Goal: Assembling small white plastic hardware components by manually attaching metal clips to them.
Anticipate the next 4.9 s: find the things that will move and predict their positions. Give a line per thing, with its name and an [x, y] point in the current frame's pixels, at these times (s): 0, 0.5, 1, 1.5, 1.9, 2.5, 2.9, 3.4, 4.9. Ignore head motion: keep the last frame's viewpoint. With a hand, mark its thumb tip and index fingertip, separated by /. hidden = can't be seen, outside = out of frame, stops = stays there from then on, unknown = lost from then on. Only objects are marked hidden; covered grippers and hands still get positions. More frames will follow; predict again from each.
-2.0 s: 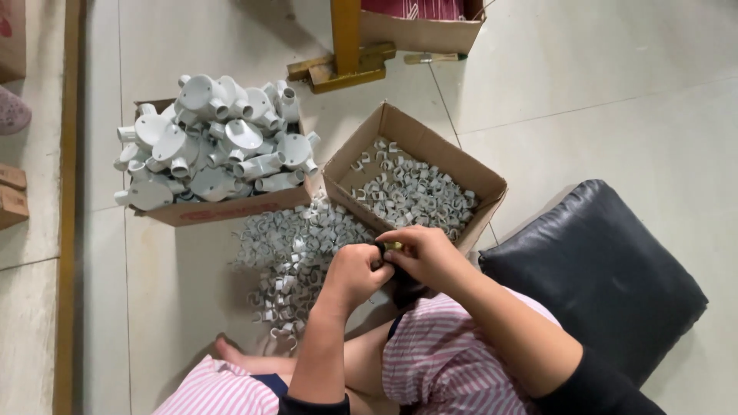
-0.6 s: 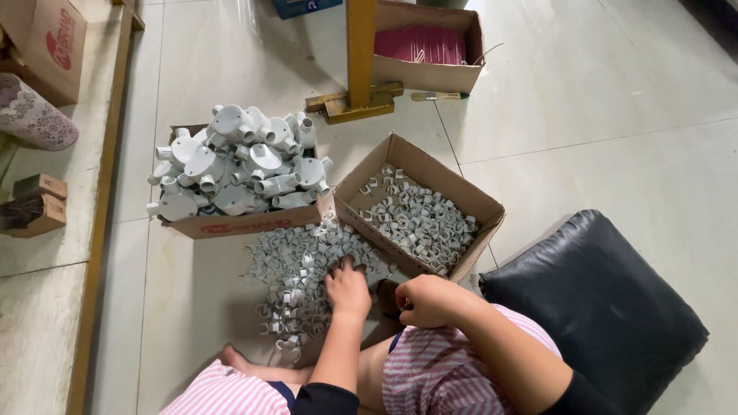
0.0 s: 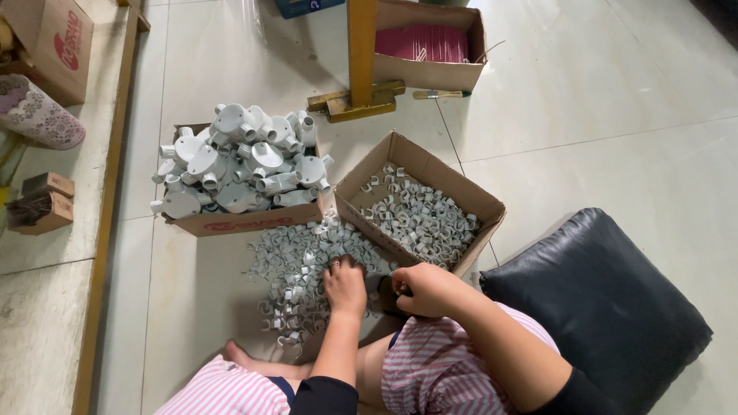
black cloth with green lining: [390, 295] [397, 293] [389, 282] [393, 288] [403, 286] [393, 297] [397, 298] [397, 288] [442, 246]
small white plastic clip: hidden [345, 250] [373, 251] [376, 254] [380, 257] [379, 263] [391, 260] [387, 259] [397, 230]
left hand: [357, 273]/[360, 276] [343, 251]/[343, 247] [369, 245]/[367, 238] [375, 254]/[372, 248] [374, 252]/[370, 246] [384, 256]/[384, 250] [390, 254]/[391, 283] [378, 264]/[378, 283] [395, 235]/[398, 250]
right hand: [402, 302]/[398, 292] [400, 280]/[396, 264] [383, 264]/[380, 242] [388, 266]/[380, 263] [401, 255]/[393, 250] [387, 264]/[377, 251] [396, 265]/[390, 255] [398, 253]/[394, 244] [473, 209]/[468, 197]

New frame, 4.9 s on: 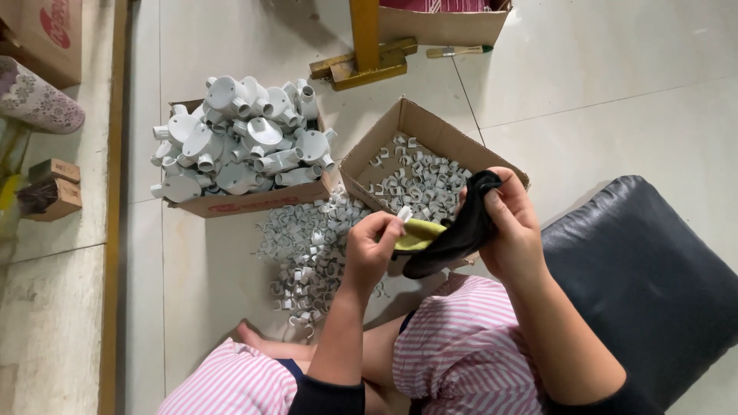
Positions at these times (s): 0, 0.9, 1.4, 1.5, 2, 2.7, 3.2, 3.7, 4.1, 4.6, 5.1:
black cloth with green lining: [453, 234] [425, 264] [409, 266] [404, 266] [399, 263] [408, 275] [395, 273] [399, 271] [411, 270] [407, 276] [416, 279]
small white plastic clip: hidden hidden [348, 241] [342, 241] [336, 237] [378, 242] [380, 245] [379, 240] [388, 235] [378, 235] [390, 250]
left hand: [401, 220]/[405, 236] [363, 265]/[367, 266] [344, 245]/[347, 232] [337, 244]/[339, 233] [331, 235]/[333, 237] [376, 229]/[380, 245] [378, 242]/[384, 244] [376, 256]/[377, 256] [365, 234]/[366, 222] [374, 242]/[382, 221] [386, 253]/[391, 217]
right hand: [489, 191]/[484, 177] [424, 243]/[422, 238] [413, 244]/[416, 248] [407, 244]/[412, 250] [397, 244]/[397, 246] [373, 252]/[374, 229] [375, 261]/[381, 234] [380, 253]/[383, 231] [387, 245]/[390, 227] [385, 236]/[384, 248] [398, 241]/[404, 248]

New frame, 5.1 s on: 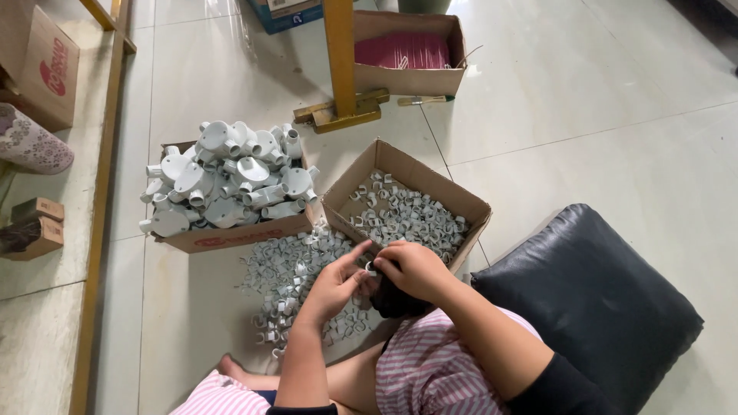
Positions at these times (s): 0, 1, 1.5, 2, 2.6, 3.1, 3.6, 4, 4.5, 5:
black cloth with green lining: [394, 296] [388, 290] [389, 294] [395, 290] [402, 273] [404, 287] [377, 291] [381, 288] [379, 286] [384, 292]
small white plastic clip: [370, 270] [356, 253] [363, 264] [347, 244] hidden hidden hidden hidden hidden hidden
small white plastic clip: hidden hidden hidden hidden hidden [328, 270] [353, 256] [364, 252] [367, 248] [368, 256]
left hand: [367, 273]/[370, 240] [351, 256]/[347, 233] [361, 274]/[361, 236] [353, 258]/[352, 230] [333, 283]/[328, 273] [334, 269]/[329, 274] [360, 256]/[362, 254] [368, 255]/[360, 245] [371, 258]/[366, 260] [365, 261]/[369, 283]
right hand: [377, 261]/[383, 268] [370, 265]/[363, 250] [371, 271]/[363, 256] [402, 271]/[402, 267] [410, 233]/[402, 234] [395, 254]/[394, 247] [363, 274]/[359, 251] [374, 265]/[370, 246] [378, 251]/[371, 240] [378, 270]/[375, 256]

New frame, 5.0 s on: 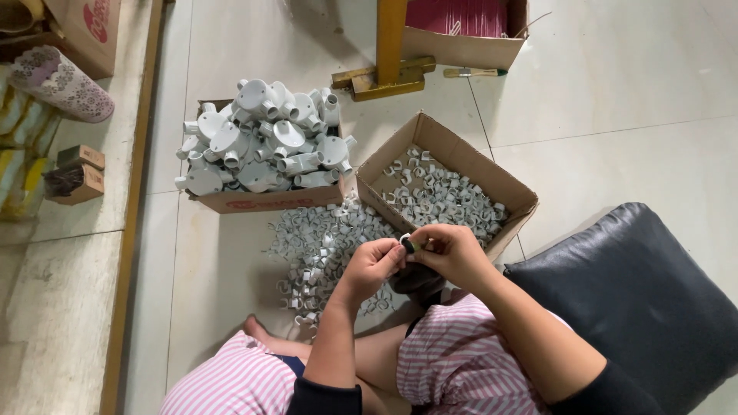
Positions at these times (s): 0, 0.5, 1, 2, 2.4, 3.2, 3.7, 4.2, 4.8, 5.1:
black cloth with green lining: [416, 278] [427, 264] [423, 277] [439, 274] [433, 290] [432, 282] [429, 286] [422, 272] [412, 277] [414, 276]
small white plastic clip: [405, 240] [405, 250] [414, 253] [425, 251] hidden hidden hidden hidden hidden hidden
small white plastic clip: hidden hidden hidden hidden hidden hidden hidden [388, 238] [399, 233] [406, 234]
left hand: [401, 244]/[403, 268] [397, 251]/[394, 269] [408, 256]/[397, 273] [420, 253]/[412, 264] [428, 252]/[409, 215] [366, 259]/[360, 257] [370, 260]/[373, 260] [384, 235]/[384, 232] [394, 231]/[405, 232] [410, 238]/[406, 224]
right hand: [413, 255]/[410, 240] [423, 234]/[415, 223] [422, 243]/[415, 238] [442, 243]/[444, 240] [438, 279]/[441, 272] [428, 258]/[431, 247] [427, 260]/[429, 253] [412, 244]/[406, 229] [407, 240]/[404, 228] [411, 230]/[405, 227]

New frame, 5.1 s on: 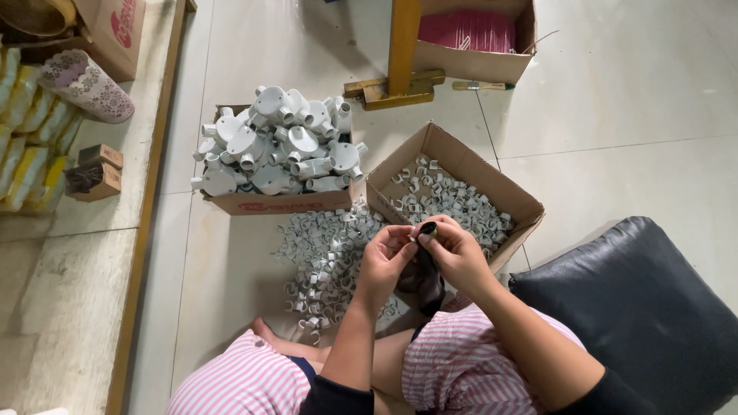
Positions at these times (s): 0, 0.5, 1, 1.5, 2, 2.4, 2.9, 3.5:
black cloth with green lining: [421, 279] [422, 265] [414, 284] [411, 284] [423, 260] [429, 283] [435, 264] [413, 265]
small white plastic clip: [413, 239] [408, 225] [396, 264] [395, 260] [404, 244] [399, 256] hidden hidden
left hand: [417, 242]/[414, 229] [404, 237]/[405, 225] [394, 268]/[398, 268] [389, 260]/[394, 272] [393, 252]/[398, 258] [397, 251]/[401, 256] [376, 281]/[378, 282] [366, 257]/[362, 263]
right hand: [419, 234]/[412, 232] [439, 219]/[422, 214] [414, 258]/[388, 242] [406, 258]/[393, 253] [437, 225]/[432, 214] [408, 262]/[399, 242] [460, 236]/[467, 227] [402, 234]/[396, 222]

